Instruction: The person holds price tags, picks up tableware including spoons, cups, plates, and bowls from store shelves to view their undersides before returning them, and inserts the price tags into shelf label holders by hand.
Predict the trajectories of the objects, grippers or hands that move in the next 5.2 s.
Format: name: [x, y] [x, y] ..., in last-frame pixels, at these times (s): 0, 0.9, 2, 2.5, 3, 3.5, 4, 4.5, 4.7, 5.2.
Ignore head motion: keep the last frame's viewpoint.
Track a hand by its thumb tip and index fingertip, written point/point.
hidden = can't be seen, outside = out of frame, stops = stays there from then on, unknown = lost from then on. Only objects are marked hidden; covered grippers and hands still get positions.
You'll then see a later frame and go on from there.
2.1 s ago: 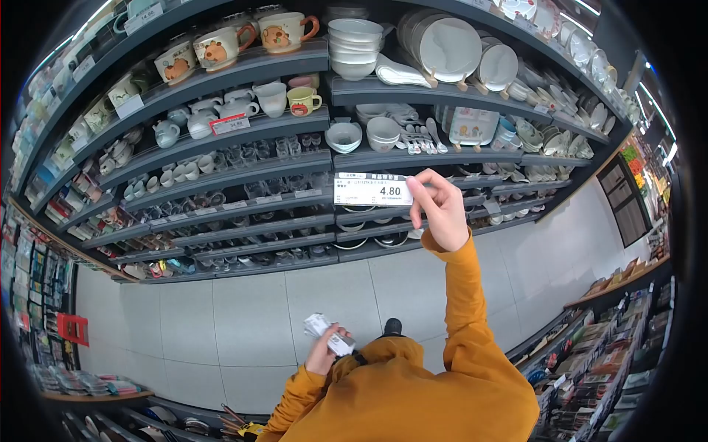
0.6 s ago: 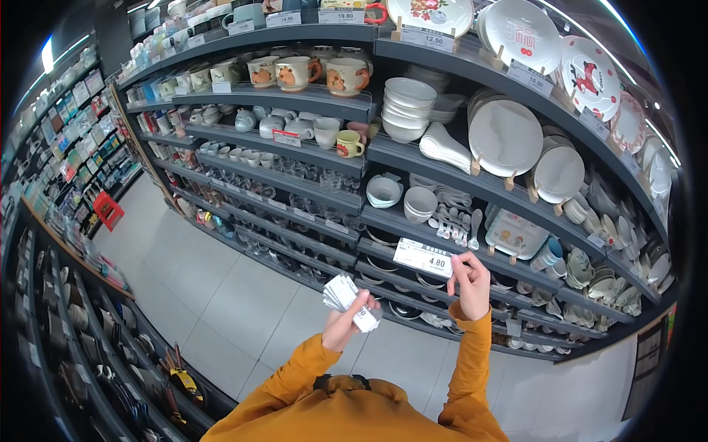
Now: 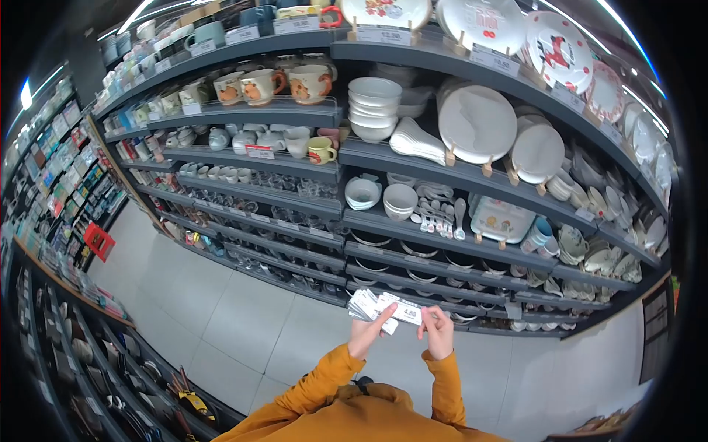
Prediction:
4.80 price tag: [400, 309] [402, 352] [402, 346] [405, 343] [420, 355] [416, 364] [408, 366] [393, 332] [399, 326] [402, 332]
stack of price tags: [370, 309] [374, 354] [377, 349] [378, 346] [393, 353] [386, 358] [380, 358] [364, 314] [374, 296] [374, 302]
white ceramic spoon: [459, 218] [460, 212] [459, 202] [444, 269] [450, 284] [453, 270] [451, 265] [437, 282] [430, 292] [436, 302]
left hand: [393, 307]/[392, 306] [393, 353]/[394, 353] [394, 346]/[395, 347] [394, 343]/[397, 343] [411, 350]/[419, 341] [405, 354]/[413, 347] [396, 355]/[404, 349] [387, 308]/[391, 290] [394, 290]/[405, 272] [390, 298]/[407, 281]
right hand: [423, 312]/[420, 318] [459, 230]/[465, 228] [459, 217]/[464, 209] [444, 283]/[439, 279] [451, 297]/[443, 284] [460, 279]/[445, 263] [456, 274]/[439, 257] [444, 300]/[429, 291] [440, 312]/[431, 302] [453, 310]/[443, 302]

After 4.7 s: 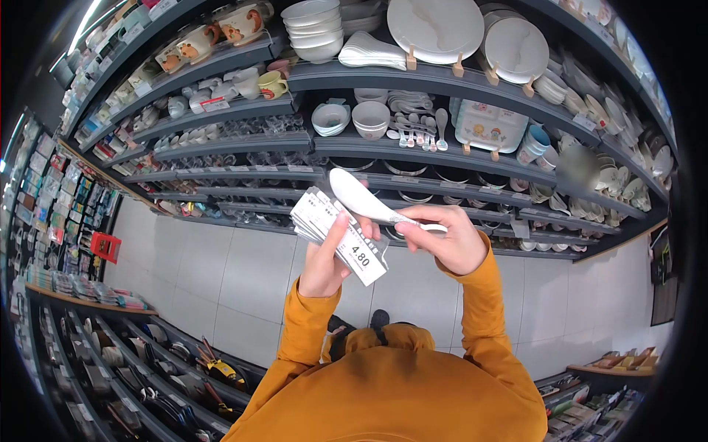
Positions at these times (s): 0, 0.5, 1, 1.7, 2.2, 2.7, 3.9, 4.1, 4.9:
4.80 price tag: [356, 253] [354, 260] [357, 255] [375, 230] [380, 302] [381, 302] [378, 297] [378, 294] [411, 241]
stack of price tags: [320, 221] [313, 227] [317, 223] [338, 212] [363, 292] [360, 292] [354, 289] [355, 286] [375, 279]
white ceramic spoon: [378, 207] [377, 217] [382, 214] [397, 196] [443, 126] stops
left hand: [338, 209]/[357, 187] [328, 220]/[354, 197] [333, 212]/[357, 194] [353, 200]/[371, 195] [372, 294]/[381, 287] [374, 292]/[378, 280] [367, 288]/[374, 279] [368, 282]/[373, 275] [383, 278]/[389, 269]
right hand: [403, 231]/[391, 219] [414, 227]/[400, 217] [419, 222]/[403, 211] [427, 208]/[411, 200] [448, 138]/[450, 135] [431, 143]/[437, 138] [436, 141]/[444, 137] [418, 162]/[427, 158] [420, 245]/[423, 239]

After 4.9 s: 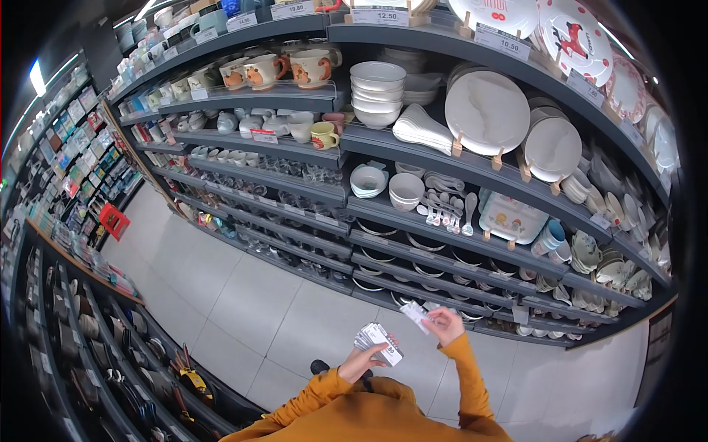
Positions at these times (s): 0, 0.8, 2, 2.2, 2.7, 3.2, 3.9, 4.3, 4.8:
4.80 price tag: [418, 316] [479, 229] hidden hidden hidden hidden hidden hidden hidden
stack of price tags: [377, 344] [366, 345] [370, 345] [365, 321] [364, 304] [372, 315] [377, 323] [327, 343] [235, 349]
19.80 price tag: hidden hidden hidden hidden [380, 291] [388, 300] [393, 311] [343, 329] [244, 336]
74.50 price tag: hidden hidden hidden hidden hidden hidden [392, 331] [345, 349] [246, 355]
left hand: [385, 345]/[392, 338] [372, 346]/[378, 338] [376, 346]/[381, 336] [373, 319]/[375, 312] [379, 301]/[379, 289] [387, 310]/[388, 306] [395, 319]/[395, 316] [337, 338]/[340, 331] [240, 341]/[246, 340]
right hand: [425, 321]/[429, 316] [480, 229]/[482, 226] [475, 237]/[475, 229] [430, 268]/[428, 276] [408, 314]/[412, 308] [416, 308]/[414, 308] [414, 317]/[419, 319] [361, 328]/[366, 328] [255, 346]/[261, 349]

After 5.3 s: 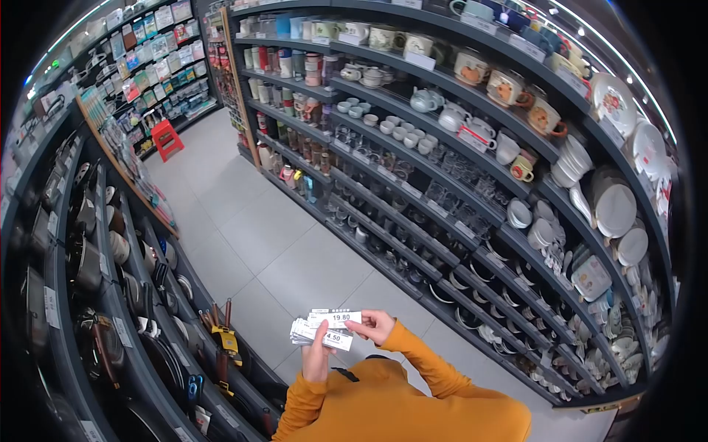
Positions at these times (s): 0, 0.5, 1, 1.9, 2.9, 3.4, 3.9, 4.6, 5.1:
stack of price tags: [319, 334] [278, 277] [243, 215] [213, 147] [246, 110] [223, 110] [226, 89] [233, 90] [229, 85]
19.80 price tag: [335, 318] [288, 258] [252, 201] [223, 142] [255, 108] [229, 111] [229, 91] [237, 91] [235, 86]
clear pink water bottle: hidden [311, 111] [311, 111] [311, 111] [310, 110] [292, 97] [266, 104] [272, 110] [269, 111]
74.50 price tag: [333, 339] [291, 279] [254, 215] [218, 149] [247, 112] [222, 113] [223, 93] stops
left hand: [322, 322]/[327, 318] [281, 267]/[284, 264] [246, 207]/[248, 207] [218, 142]/[220, 144] [250, 107]/[252, 111] [227, 107]/[233, 111] [229, 87]/[240, 86] [237, 85]/[251, 85] [235, 85]/[245, 79]
right hand: [348, 326]/[351, 331] [299, 254]/[307, 263] [260, 196]/[270, 201] [247, 135]/[247, 145] [305, 104]/[314, 104] [287, 97]/[293, 89] [279, 88]/[276, 88] [287, 96]/[279, 93] [284, 98]/[274, 94]

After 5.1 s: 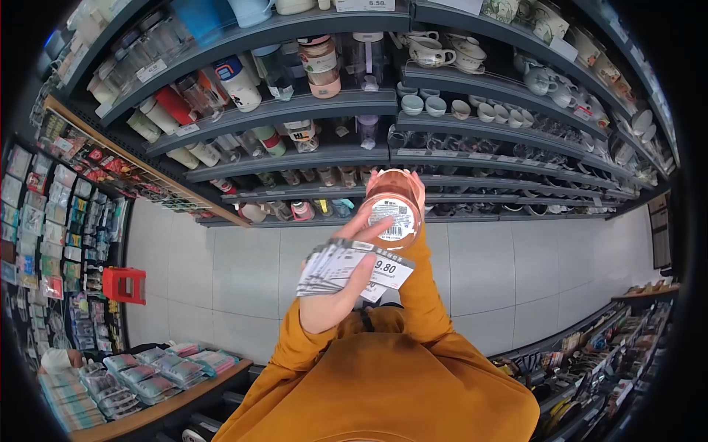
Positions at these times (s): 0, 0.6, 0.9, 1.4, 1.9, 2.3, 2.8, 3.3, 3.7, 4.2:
stack of price tags: [337, 271] [353, 256] [352, 252] [355, 243] [364, 240] [371, 236] [377, 239] [345, 249] [330, 254] [312, 271]
19.80 price tag: [382, 263] [386, 244] [385, 242] [395, 233] [400, 229] [409, 226] [409, 231] [371, 236] [351, 259] [332, 272]
clear pink water bottle: [392, 212] [389, 202] [388, 198] [387, 196] [390, 196] [397, 193] [399, 199] [379, 199] [367, 174] [346, 137]
74.50 price tag: [371, 291] hidden hidden hidden hidden hidden [405, 252] [372, 254] hidden hidden
left hand: [368, 259]/[362, 213] [375, 245]/[376, 200] [376, 245]/[374, 204] [380, 227]/[378, 195] [386, 228]/[387, 201] [392, 223]/[391, 193] [397, 228]/[399, 206] [356, 232]/[349, 209] [339, 244]/[345, 235] [321, 260]/[326, 252]
right hand: [416, 174]/[383, 175] [408, 177]/[382, 175] [409, 173]/[383, 173] [406, 171]/[378, 173] [406, 173]/[380, 172] [417, 168]/[390, 170] [418, 172]/[400, 173] [419, 177]/[397, 174] [405, 156]/[393, 156] [331, 138]/[353, 123]

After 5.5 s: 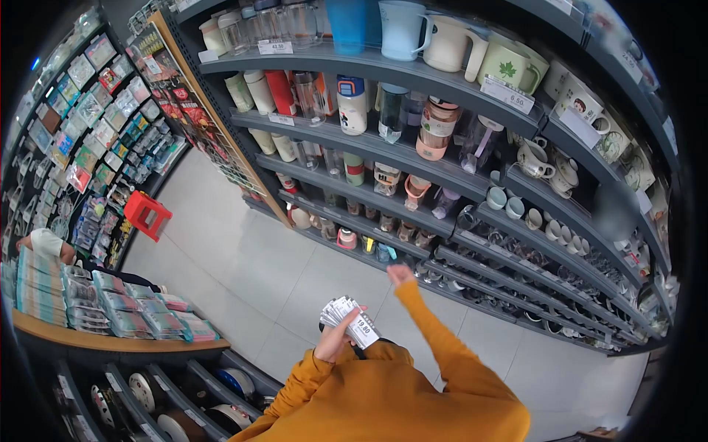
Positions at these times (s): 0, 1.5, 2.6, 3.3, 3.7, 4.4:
stack of price tags: [344, 318] [352, 261] [357, 234] [353, 237] [350, 263] [417, 344]
19.80 price tag: [362, 329] [414, 207] hidden hidden hidden hidden
74.50 price tag: hidden [361, 270] [365, 242] [361, 246] [383, 221] [498, 304]
left hand: [355, 312]/[365, 311] [359, 255]/[364, 253] [364, 229]/[366, 229] [363, 231]/[364, 234] [354, 259]/[360, 256] [418, 341]/[426, 334]
right hand: [389, 270]/[392, 271] [418, 207]/[417, 205] [415, 217]/[417, 206] [368, 244]/[372, 247] [389, 230]/[389, 231] [497, 327]/[506, 301]

